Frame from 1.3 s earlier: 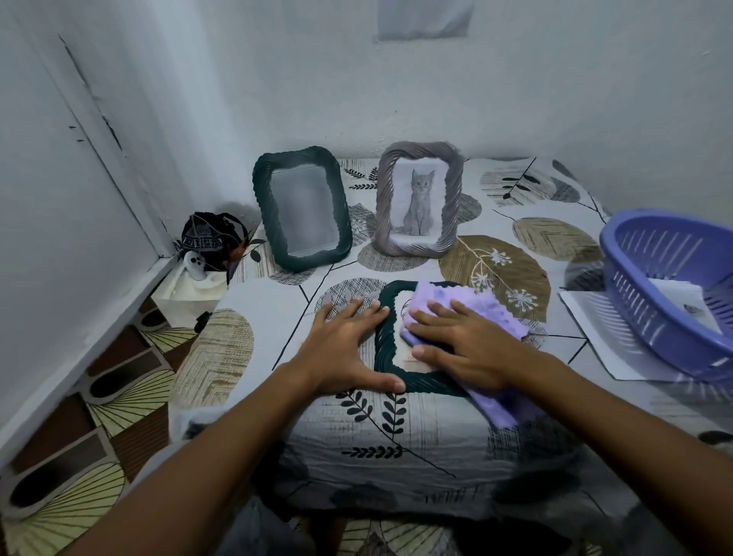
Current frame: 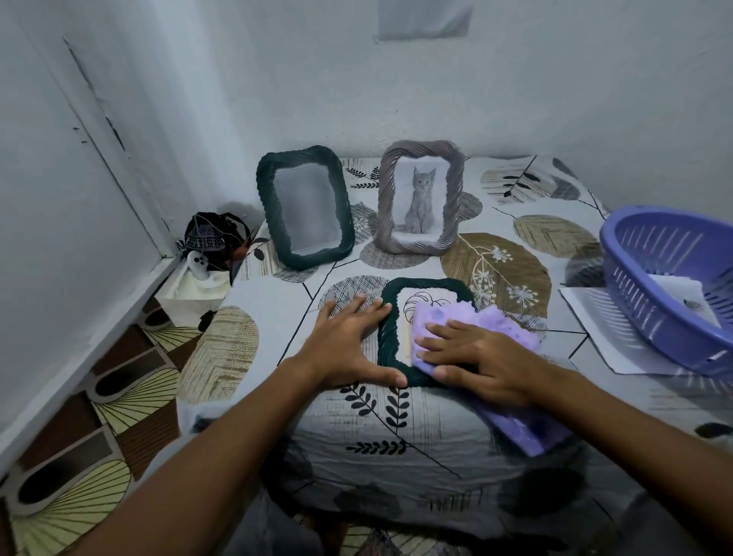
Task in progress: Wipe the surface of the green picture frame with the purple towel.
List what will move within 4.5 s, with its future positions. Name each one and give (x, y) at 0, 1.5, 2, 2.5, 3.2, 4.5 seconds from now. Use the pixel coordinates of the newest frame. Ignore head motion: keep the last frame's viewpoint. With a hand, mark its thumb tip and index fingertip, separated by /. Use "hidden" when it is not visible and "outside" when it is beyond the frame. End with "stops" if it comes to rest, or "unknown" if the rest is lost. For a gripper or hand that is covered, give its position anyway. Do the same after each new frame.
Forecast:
purple towel: (495, 361) (507, 386) (491, 361) (490, 405) (450, 345) (458, 358)
right hand: (433, 367)/(412, 353) (441, 361)/(431, 345) (434, 330)/(428, 299) (440, 384)/(426, 343) (387, 315)/(396, 284) (403, 326)/(397, 302)

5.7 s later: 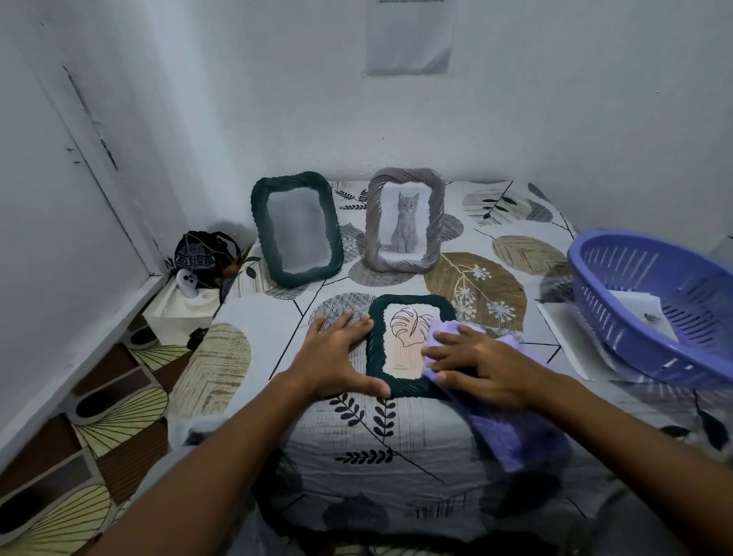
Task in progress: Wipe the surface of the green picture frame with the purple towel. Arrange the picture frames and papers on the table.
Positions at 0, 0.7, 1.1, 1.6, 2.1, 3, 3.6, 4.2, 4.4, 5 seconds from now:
purple towel: (498, 401) (486, 362) (438, 338) (320, 323) (285, 339) (261, 330) stops
green picture frame with leaf drawing: (410, 345) (410, 345) (410, 345) (410, 345) (410, 345) (423, 344) (447, 314) (503, 262) (518, 239) (525, 213)
left hand: (399, 393)/(376, 312) (401, 394)/(376, 313) (389, 316)/(364, 278) (262, 294)/(288, 299) (244, 318)/(249, 309) (387, 308)/(383, 318) (382, 301)/(373, 286) (424, 228)/(453, 253) (450, 198)/(469, 221) (494, 156)/(498, 196)
right hand: (434, 375)/(420, 366) (442, 375)/(441, 368) (443, 287)/(428, 295) (337, 267)/(320, 272) (310, 325)/(299, 315) (482, 308)/(470, 316) (475, 308)/(472, 295) (528, 267)/(528, 251) (543, 248)/(543, 231) (553, 180)/(550, 182)

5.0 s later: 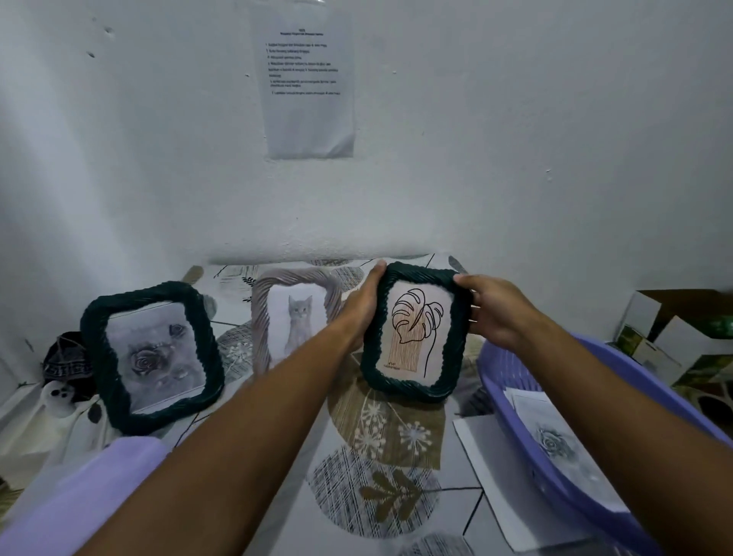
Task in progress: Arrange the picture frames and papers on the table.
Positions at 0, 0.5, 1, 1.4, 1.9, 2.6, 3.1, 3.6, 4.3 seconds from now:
stack of papers with rose print: (510, 487) (510, 487) (510, 487) (510, 487) (510, 487) (510, 487) (524, 485) (516, 480) (392, 473)
purple plastic basket: (596, 441) (596, 441) (596, 441) (596, 441) (596, 441) (620, 442) (625, 443) (634, 448) (635, 462)
left hand: (385, 256)/(401, 293) (394, 260)/(402, 292) (395, 263)/(408, 298) (398, 257)/(393, 272) (448, 463)/(451, 464) (487, 439)/(499, 466) (484, 457)/(499, 456) (478, 473)/(475, 453) (347, 475)/(348, 446)
right hand: (451, 280)/(449, 281) (450, 284)/(448, 289) (448, 288)/(445, 289) (449, 287)/(453, 289) (526, 410)/(525, 412) (509, 445)/(518, 441) (510, 443)/(517, 438) (514, 441)/(519, 439) (430, 432)/(429, 438)

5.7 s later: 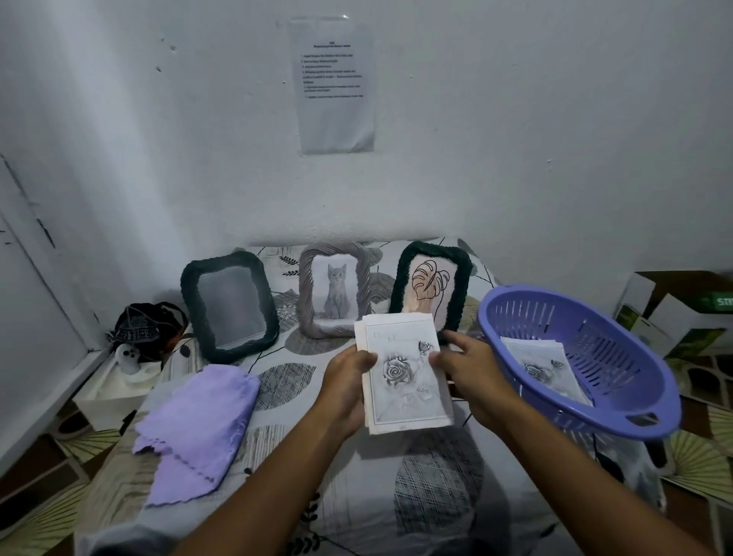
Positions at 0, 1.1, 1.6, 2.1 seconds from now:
stack of papers with rose print: (403, 373) (556, 364) stops
left hand: (376, 364)/(388, 348) (502, 358)/(499, 357) (502, 360)/(501, 357) (492, 355)/(493, 353)
right hand: (434, 355)/(432, 333) (561, 363)/(565, 361) (624, 318)/(623, 311) (622, 336)/(613, 335)

